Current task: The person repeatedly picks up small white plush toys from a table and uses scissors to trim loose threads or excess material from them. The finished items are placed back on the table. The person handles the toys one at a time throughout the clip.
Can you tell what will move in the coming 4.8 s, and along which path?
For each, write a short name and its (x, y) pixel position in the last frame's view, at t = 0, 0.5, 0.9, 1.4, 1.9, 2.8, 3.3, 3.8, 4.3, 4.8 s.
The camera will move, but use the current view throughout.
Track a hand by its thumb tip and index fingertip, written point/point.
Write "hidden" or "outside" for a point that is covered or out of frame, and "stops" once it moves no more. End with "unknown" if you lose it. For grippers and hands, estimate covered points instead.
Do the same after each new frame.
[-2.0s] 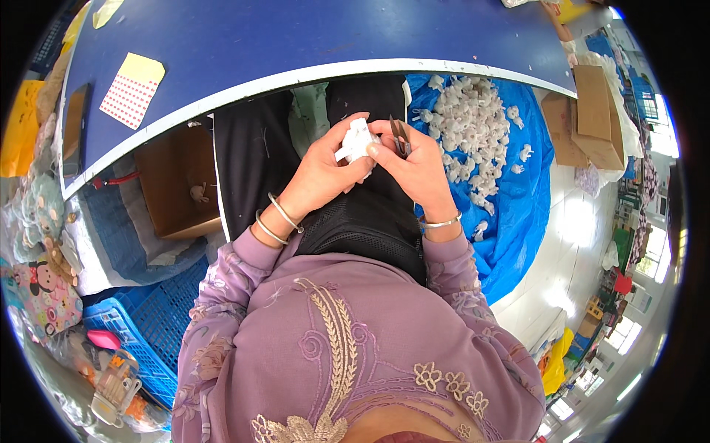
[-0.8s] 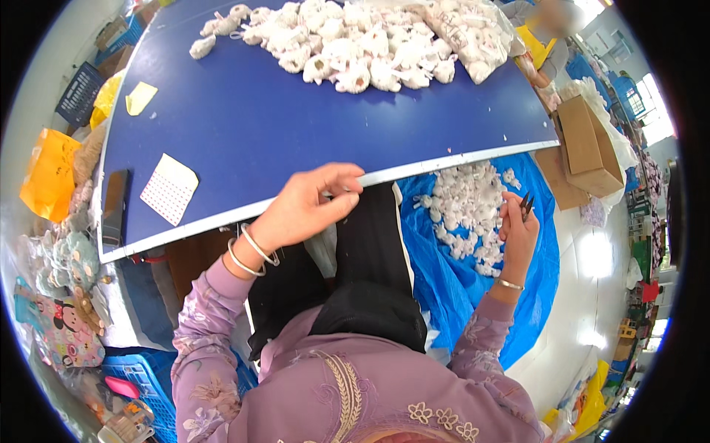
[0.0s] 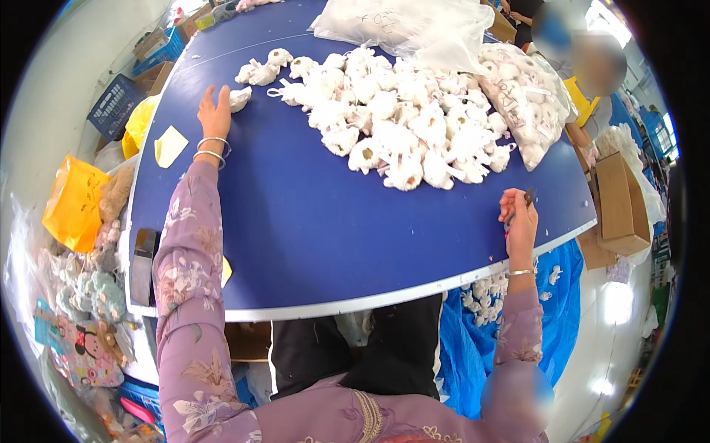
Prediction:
metal thread snips with pink cord: (528, 199) hidden hidden hidden hidden hidden hidden (382, 66) (389, 61) (401, 53)
large translucent plastic bag: (402, 27) (402, 27) (402, 27) (398, 8) (353, 16) (348, 16) outside (231, 10) (262, 32) (254, 62)
heap of white plush toys: (394, 116) (393, 124) (378, 146) (372, 194) (372, 194) (360, 169) (352, 178) (346, 177) (346, 177) (359, 169)
left hand: (226, 89)/(211, 87) (268, 37)/(284, 49) (302, 107)/(315, 102) (431, 78)/(435, 39) outside (332, 14)/(329, 26) unknown
right hand: (521, 191)/(507, 193) (497, 102)/(491, 96) (422, 99)/(413, 88) (470, 79)/(468, 78) (443, 66)/(441, 61) (373, 62)/(367, 60) (372, 66)/(367, 60) (375, 66)/(371, 62) (381, 61)/(375, 61) (392, 53)/(383, 54)

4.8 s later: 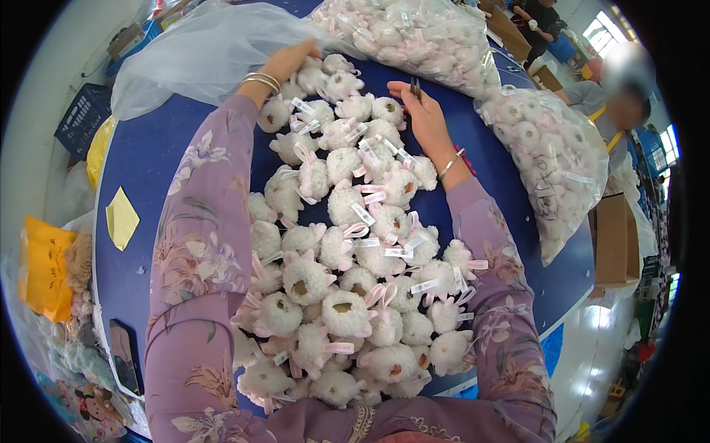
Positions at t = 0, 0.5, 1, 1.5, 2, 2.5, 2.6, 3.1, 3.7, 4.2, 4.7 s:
metal thread snips with pink cord: (416, 90) (490, 126) (571, 186) (469, 369) (481, 325) (502, 374) (479, 408) (386, 429) (390, 411) (393, 406) (435, 411)
heap of white plush toys: (349, 260) (349, 285) (381, 435) (327, 372) (291, 436) stops
small white plush toy: hidden hidden hidden hidden hidden (439, 366) (415, 438) (370, 424) (374, 417) (368, 412) hidden
small white plush toy: hidden hidden hidden hidden hidden (370, 371) (363, 440) (347, 431) (342, 423) (345, 416) (363, 427)
small white plush toy: hidden hidden hidden (451, 352) (458, 309) (455, 360) stops
left hand: (313, 45)/(316, 57) (375, 100)/(378, 94) outside/(389, 388) (403, 364)/(420, 345) (388, 323)/(403, 305) (406, 401)/(400, 346) outside/(393, 427) (362, 437)/(362, 422) (358, 431)/(358, 414) (361, 424)/(354, 409) (349, 436)/(362, 410)
right hand: (404, 90)/(390, 86) (436, 105)/(421, 108) (583, 162)/(563, 148) (443, 371)/(473, 343) (451, 337)/(469, 308) (477, 373)/(485, 357) (458, 405)/(456, 395) (364, 434)/(373, 412) (385, 417)/(367, 411) (375, 411)/(375, 400) (417, 414)/(423, 402)

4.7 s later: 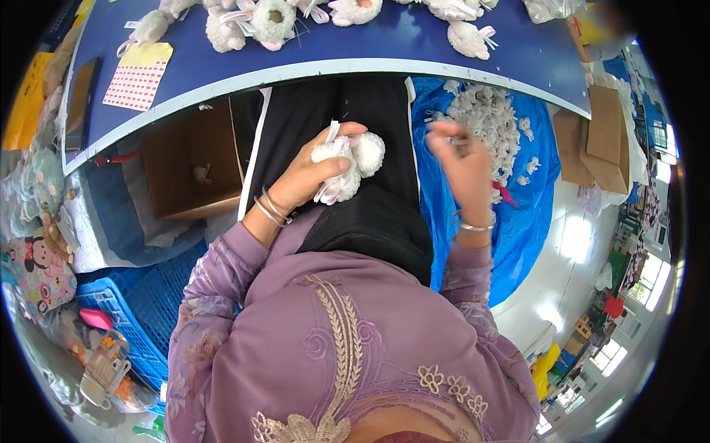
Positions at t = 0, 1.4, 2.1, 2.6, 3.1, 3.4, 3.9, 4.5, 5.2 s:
metal thread snips with pink cord: (457, 142) (441, 147) (398, 152) (407, 143) (423, 142) (419, 157) (539, 159) (400, 161) (408, 151)
small white plush toy: (332, 156) (345, 170) (366, 150) (368, 151) (371, 152) (370, 150) (509, 131) hidden hidden
small white plush toy: (339, 185) hidden (344, 188) (344, 189) (346, 192) (346, 188) (340, 164) (358, 150) (366, 149)
left hand: (346, 160)/(361, 130) (361, 189)/(366, 126) (366, 169)/(365, 136) (364, 169)/(366, 136) (367, 167)/(369, 138) (367, 167)/(365, 136) (328, 122)/(354, 117) (345, 149)/(364, 116) (368, 166)/(372, 121)
right hand: (434, 145)/(439, 129) (412, 147)/(409, 143) (372, 165)/(374, 140) (387, 157)/(377, 136) (398, 148)/(390, 138) (392, 149)/(393, 150) (518, 141)/(523, 135) (373, 165)/(373, 146) (381, 161)/(382, 162)

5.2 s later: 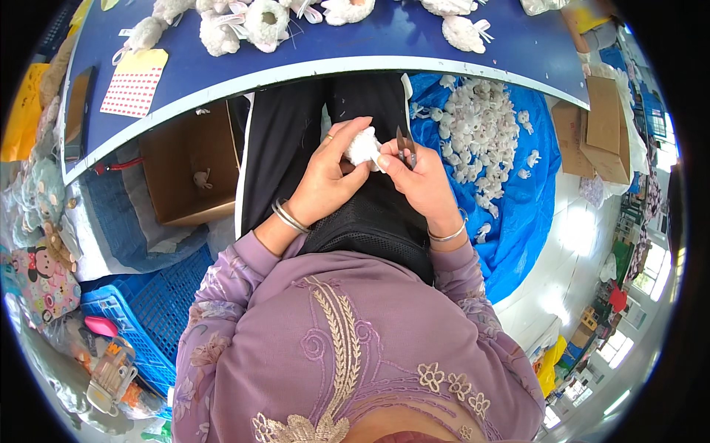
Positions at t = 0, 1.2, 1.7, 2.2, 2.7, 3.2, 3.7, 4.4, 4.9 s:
metal thread snips with pink cord: (406, 148) (490, 41) (491, 86) (372, 172) (380, 166) (395, 142) (416, 153) (357, 152) (391, 126)
small white plush toy: (463, 33) (473, 43) (471, 92) (354, 169) (352, 164) (361, 173) (377, 167) hidden hidden
small white plush toy: hidden (449, 12) (428, 78) (324, 153) (321, 147) (328, 150) (323, 156) (338, 159) (350, 157)
left hand: (367, 166)/(369, 120) (440, 29)/outside (428, 105)/(441, 71) (347, 178)/(348, 139) (344, 167)/(342, 142) (349, 172)/(349, 149) (344, 179)/(346, 150) (357, 176)/(354, 138) (355, 178)/(358, 138)
right hand: (379, 160)/(380, 161) (458, 42)/(475, 37) (448, 96)/(464, 74) (352, 188)/(349, 151) (359, 171)/(360, 155) (377, 151)/(368, 157) (391, 155)/(391, 154) (345, 159)/(340, 143) (371, 139)/(369, 135)

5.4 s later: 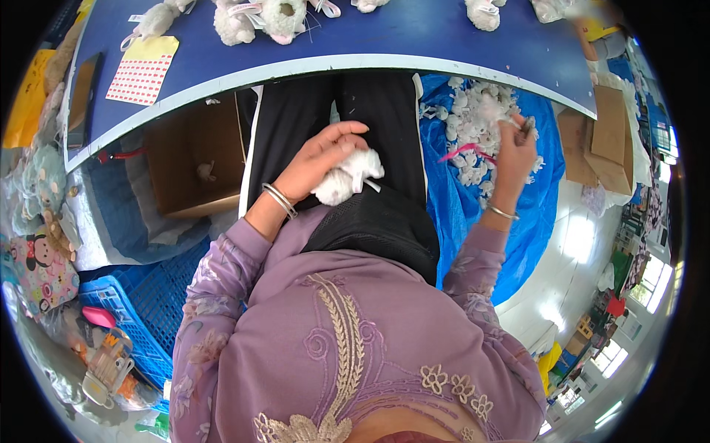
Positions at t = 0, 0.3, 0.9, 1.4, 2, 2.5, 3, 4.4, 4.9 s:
metal thread snips with pink cord: (524, 132) (424, 146) (393, 142) (387, 135) (393, 127) (538, 132) (402, 135) (411, 132) (418, 142)
small white plush toy: (362, 165) (359, 144) (347, 141) (346, 146) (352, 152) hidden hidden hidden hidden
small white plush toy: (334, 187) (333, 176) (339, 184) (342, 183) (342, 167) (342, 154) (370, 144) (372, 158) (372, 156)
left hand: (350, 147)/(363, 130) (335, 127)/(358, 118) (357, 150)/(364, 126) (361, 154)/(361, 130) (359, 155)/(354, 130) (322, 115)/(351, 119) (354, 152)/(368, 125) (387, 180)/(377, 144) (385, 175)/(377, 137)
right hand: (505, 119)/(509, 113) (395, 159)/(398, 133) (371, 151)/(374, 136) (366, 141)/(370, 138) (371, 133)/(374, 139) (521, 114)/(523, 108) (379, 154)/(383, 133) (391, 137)/(390, 147) (394, 137)/(396, 140)

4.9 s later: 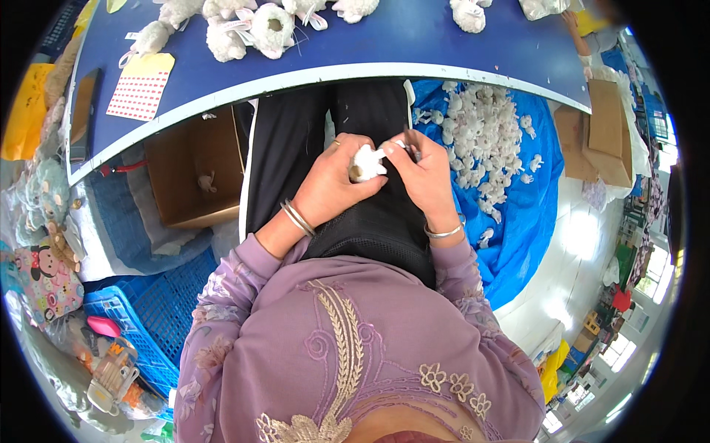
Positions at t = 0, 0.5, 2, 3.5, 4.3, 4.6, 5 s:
metal thread snips with pink cord: (412, 147) (534, 69) (439, 116) (415, 160) (511, 131) (418, 171) (378, 176)
small white plush toy: hidden hidden (352, 170) (362, 160) (474, 107) hidden hidden
small white plush toy: hidden hidden hidden (359, 182) (375, 166) (373, 156) (365, 156)
small white plush toy: hidden hidden (355, 200) (341, 198) (345, 189) (348, 183) (350, 192)
left hand: (381, 181)/(372, 144) (356, 144)/(358, 111) (366, 192)/(384, 156) (353, 147)/(376, 145) (347, 136)/(375, 150) (332, 124)/(371, 140) (337, 126)/(369, 141)
right hand: (387, 144)/(390, 147) (508, 62)/(515, 52) (408, 130)/(396, 108) (381, 173)/(387, 143) (492, 119)/(495, 114) (390, 173)/(392, 158) (356, 179)/(362, 175)

